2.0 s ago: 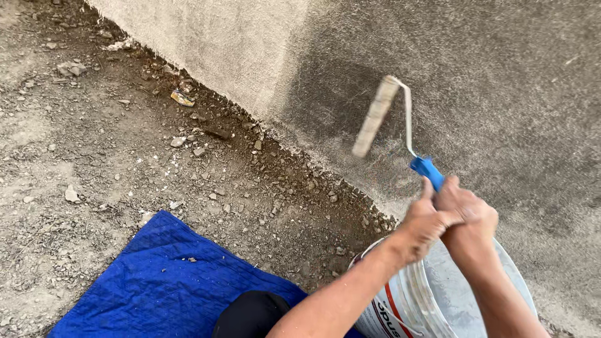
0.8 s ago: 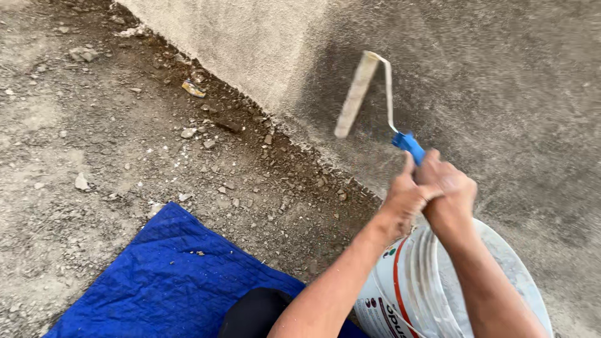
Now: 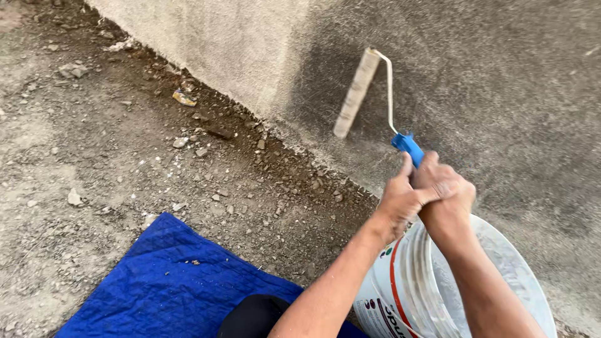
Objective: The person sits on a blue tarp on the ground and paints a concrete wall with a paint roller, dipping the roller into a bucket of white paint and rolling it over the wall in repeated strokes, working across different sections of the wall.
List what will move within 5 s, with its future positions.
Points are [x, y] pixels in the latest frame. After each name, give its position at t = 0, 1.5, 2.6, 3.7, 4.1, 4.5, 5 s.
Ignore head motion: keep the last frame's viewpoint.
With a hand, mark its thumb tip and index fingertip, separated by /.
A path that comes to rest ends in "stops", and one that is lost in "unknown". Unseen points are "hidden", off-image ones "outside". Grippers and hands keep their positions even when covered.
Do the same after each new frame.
paint roller with blue handle: [391, 103] [380, 107] [394, 116] [499, 156] [512, 217] outside outside
left hand: [450, 187]/[415, 154] [441, 183]/[403, 153] [460, 198]/[430, 161] [570, 310]/[492, 216] [489, 299]/[479, 287] outside/[600, 317] outside
right hand: [419, 173]/[432, 172] [408, 170]/[421, 170] [424, 181]/[439, 179] [496, 244]/[519, 238] [482, 294]/[495, 286] outside outside

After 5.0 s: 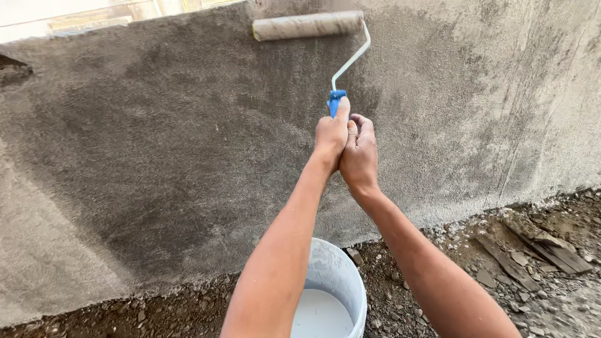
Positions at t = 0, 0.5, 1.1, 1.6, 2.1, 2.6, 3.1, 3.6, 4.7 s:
paint roller with blue handle: [351, 61] [365, 180] [368, 197] [369, 188] [356, 79] [362, 140] [366, 131] [354, 65] [303, 79]
left hand: [343, 101]/[351, 127] [366, 213]/[373, 238] [386, 248]/[382, 257] [378, 240]/[373, 250] [360, 134]/[351, 155] [364, 179]/[360, 207] [368, 169]/[363, 193] [354, 105]/[349, 139] [317, 89]/[316, 117]
right hand: [352, 123]/[349, 118] [376, 233]/[373, 227] [394, 250]/[389, 241] [398, 252]/[396, 236] [403, 248]/[399, 237] [397, 250]/[394, 244] [393, 250]/[391, 244] [391, 251]/[390, 245] [376, 261]/[374, 252]

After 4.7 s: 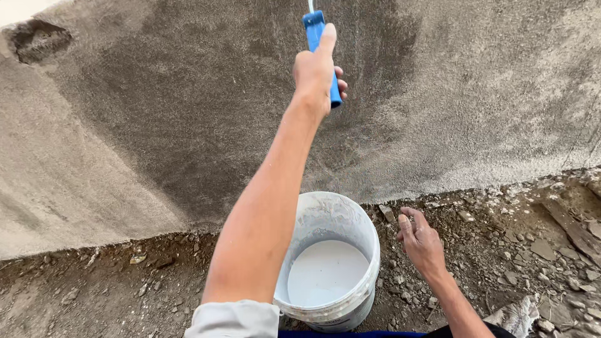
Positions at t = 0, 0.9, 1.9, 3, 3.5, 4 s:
paint roller with blue handle: [313, 15] [392, 128] [399, 131] [395, 95] stops
left hand: [328, 26]/[332, 61] [391, 169]/[392, 192] [407, 192]/[391, 202] unknown
right hand: [402, 218]/[403, 209] [409, 216]/[404, 208] [394, 211]/[398, 203] [389, 153]/[394, 170] [387, 144]/[396, 163] [392, 154]/[399, 169]

